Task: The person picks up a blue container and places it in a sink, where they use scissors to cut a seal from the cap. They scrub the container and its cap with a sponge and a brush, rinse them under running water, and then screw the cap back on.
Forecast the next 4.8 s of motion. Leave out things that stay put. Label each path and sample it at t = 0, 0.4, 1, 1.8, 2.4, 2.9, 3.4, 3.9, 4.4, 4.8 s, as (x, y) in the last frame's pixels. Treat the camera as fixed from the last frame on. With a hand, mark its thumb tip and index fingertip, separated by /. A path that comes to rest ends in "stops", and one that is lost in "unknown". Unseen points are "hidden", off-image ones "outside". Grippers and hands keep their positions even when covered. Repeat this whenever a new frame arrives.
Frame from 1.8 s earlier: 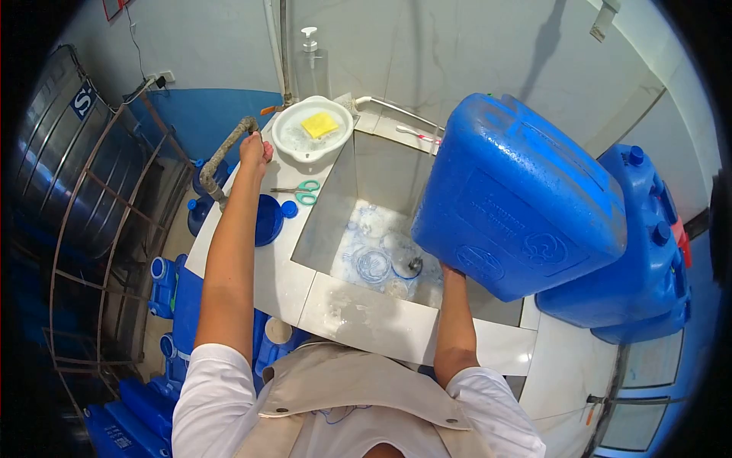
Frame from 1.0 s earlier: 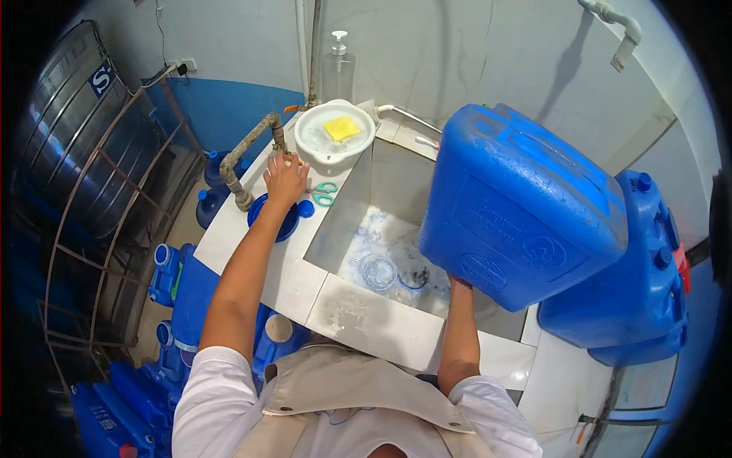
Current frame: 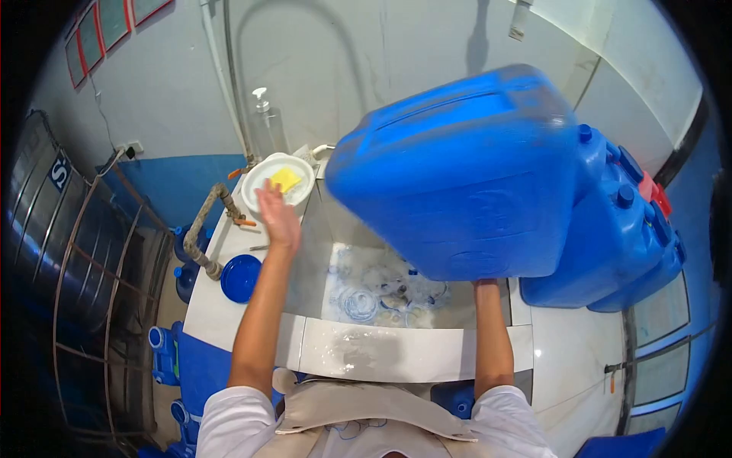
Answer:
blue jerrycan with wide open mouth: (457, 177) (417, 248) (404, 236) (357, 221) (329, 240) (330, 241) (336, 241) (338, 237) (397, 243) (399, 240)
left hand: (261, 188)/(273, 175) (373, 180)/(365, 147) (397, 197)/(395, 187) (281, 225)/(282, 196) (252, 262)/(248, 237) (260, 264)/(259, 240) (265, 260)/(264, 236) (266, 254)/(266, 228) (361, 247)/(367, 222) (394, 201)/(391, 188)
right hand: (490, 235)/(479, 224) (481, 230)/(485, 212) (383, 161)/(379, 166) (436, 184)/(436, 174) (393, 215)/(381, 220) (393, 222)/(384, 225) (395, 245)/(388, 242) (419, 239)/(416, 232) (432, 165)/(426, 158) (380, 161)/(378, 165)

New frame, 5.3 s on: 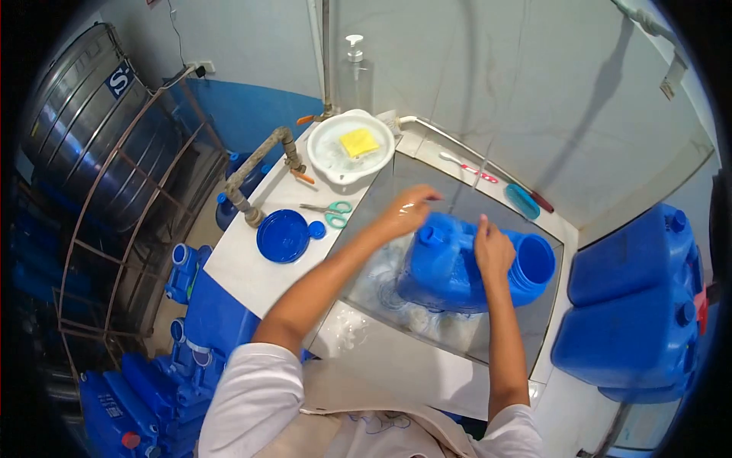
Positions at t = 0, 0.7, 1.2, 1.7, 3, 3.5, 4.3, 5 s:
blue jerrycan with wide open mouth: (467, 267) (483, 292) (483, 292) (480, 283) (476, 308) (468, 311) stops
large round blue lid: (282, 236) (282, 236) (282, 236) (282, 236) (278, 233) (397, 211) (463, 193) (468, 178)
small blue screw cap: (317, 229) (460, 196) (466, 202) (446, 239) (466, 321) stops
left hand: (422, 208)/(436, 198) (465, 186)/(468, 186) (468, 198)/(471, 199) (456, 242)/(452, 229) (331, 250)/(316, 237) (404, 223)/(398, 221) (472, 175)/(469, 180) (464, 186)/(463, 181)
right hand: (487, 215)/(486, 229) (512, 270)/(508, 280) (512, 268)/(508, 277) (508, 254)/(505, 265) (514, 312)/(509, 312) (491, 175)/(487, 183) (486, 148)/(479, 152) (481, 145)/(477, 148)

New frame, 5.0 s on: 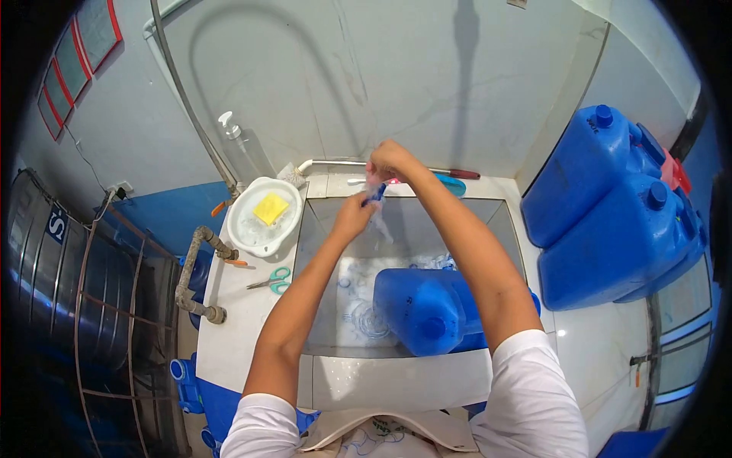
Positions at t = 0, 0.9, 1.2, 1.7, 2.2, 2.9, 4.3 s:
large round blue lid: (375, 195) (501, 310) (514, 379) (349, 326) (386, 215) (334, 261) outside
left hand: (373, 205)/(371, 199) (488, 283)/(481, 254) (509, 362)/(508, 334) (341, 301)/(340, 289) (383, 190)/(385, 193) (331, 252)/(326, 243) outside
right hand: (369, 161)/(366, 165) (511, 300)/(535, 272) (522, 351)/(544, 312) (421, 281)/(415, 275) (372, 171)/(375, 173) (440, 263)/(435, 250) outside

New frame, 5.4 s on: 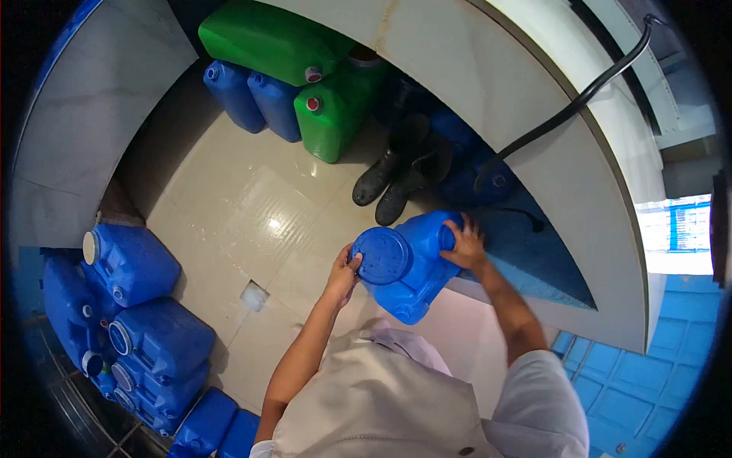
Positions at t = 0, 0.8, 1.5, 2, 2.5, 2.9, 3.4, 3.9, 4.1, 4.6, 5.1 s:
large round blue lid: (380, 255) (407, 252) (463, 228) (327, 249) (138, 294) (42, 322) hidden hidden hidden hidden hidden
left hand: (361, 251)/(361, 241) (393, 242)/(387, 229) (477, 256)/(472, 227) (326, 255)/(317, 239) (122, 302)/(130, 280) unknown
right hand: (445, 236)/(456, 211) (448, 249)/(447, 205) (454, 225)/(472, 181) (475, 211)/(496, 202) (432, 273)/(453, 253) (248, 313)/(256, 262) unknown

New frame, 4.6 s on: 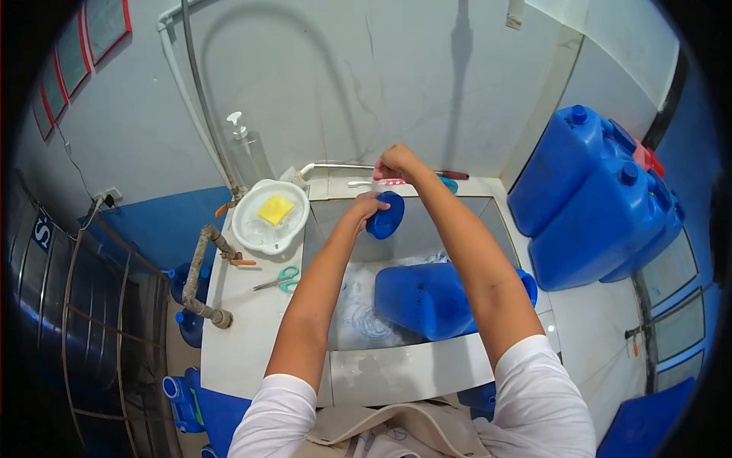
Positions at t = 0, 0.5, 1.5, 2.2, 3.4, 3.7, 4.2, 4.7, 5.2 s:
large round blue lid: (384, 215) (386, 207) (329, 243) (322, 242) (389, 197) (371, 202) (378, 205) (385, 199) (387, 200)
yellow sponge: (276, 210) (276, 210) (331, 244) (324, 248) (276, 208) stops
left hand: (389, 204)/(389, 196) (370, 189)/(369, 184) (305, 228)/(335, 220) (300, 224)/(324, 219) (373, 194)/(370, 182) (357, 202)/(351, 186) (377, 209)/(383, 210) (364, 184)/(362, 179) (372, 192)/(374, 192)
right hand: (381, 158)/(377, 162) (376, 205)/(379, 201) (337, 243)/(331, 236) (331, 247)/(330, 247) (381, 169)/(377, 171) (379, 166)/(376, 167) (382, 156)/(378, 161) stops

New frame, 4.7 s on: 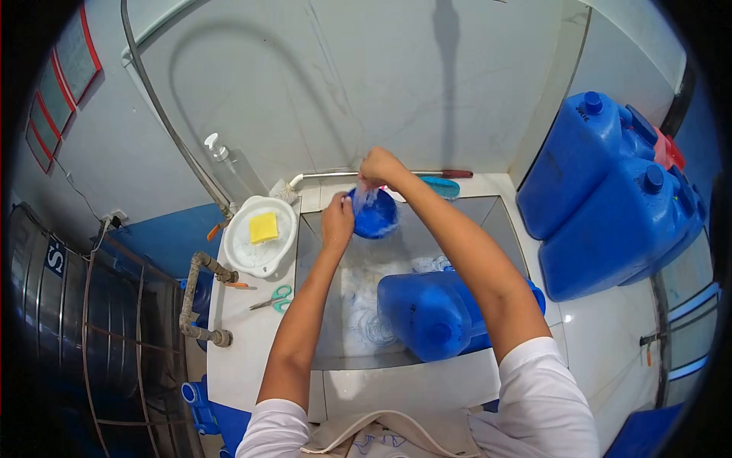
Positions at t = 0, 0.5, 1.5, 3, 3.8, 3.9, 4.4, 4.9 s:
large round blue lid: (373, 213) (377, 212) (379, 211) (388, 213) (385, 204) (382, 204) (378, 216) (381, 202)
left hand: (349, 199)/(347, 192) (360, 205)/(363, 203) (369, 198)/(368, 200) (359, 191)/(367, 188) (369, 171)/(371, 172) (367, 175)/(368, 175) (380, 203)/(370, 201) (371, 194)/(363, 200)
right hand: (364, 167)/(362, 172) (356, 169)/(354, 171) (357, 167)/(354, 171) (357, 192)/(362, 191) (356, 163)/(357, 161) (353, 159)/(353, 161) (354, 159)/(351, 164) (356, 161)/(350, 166)

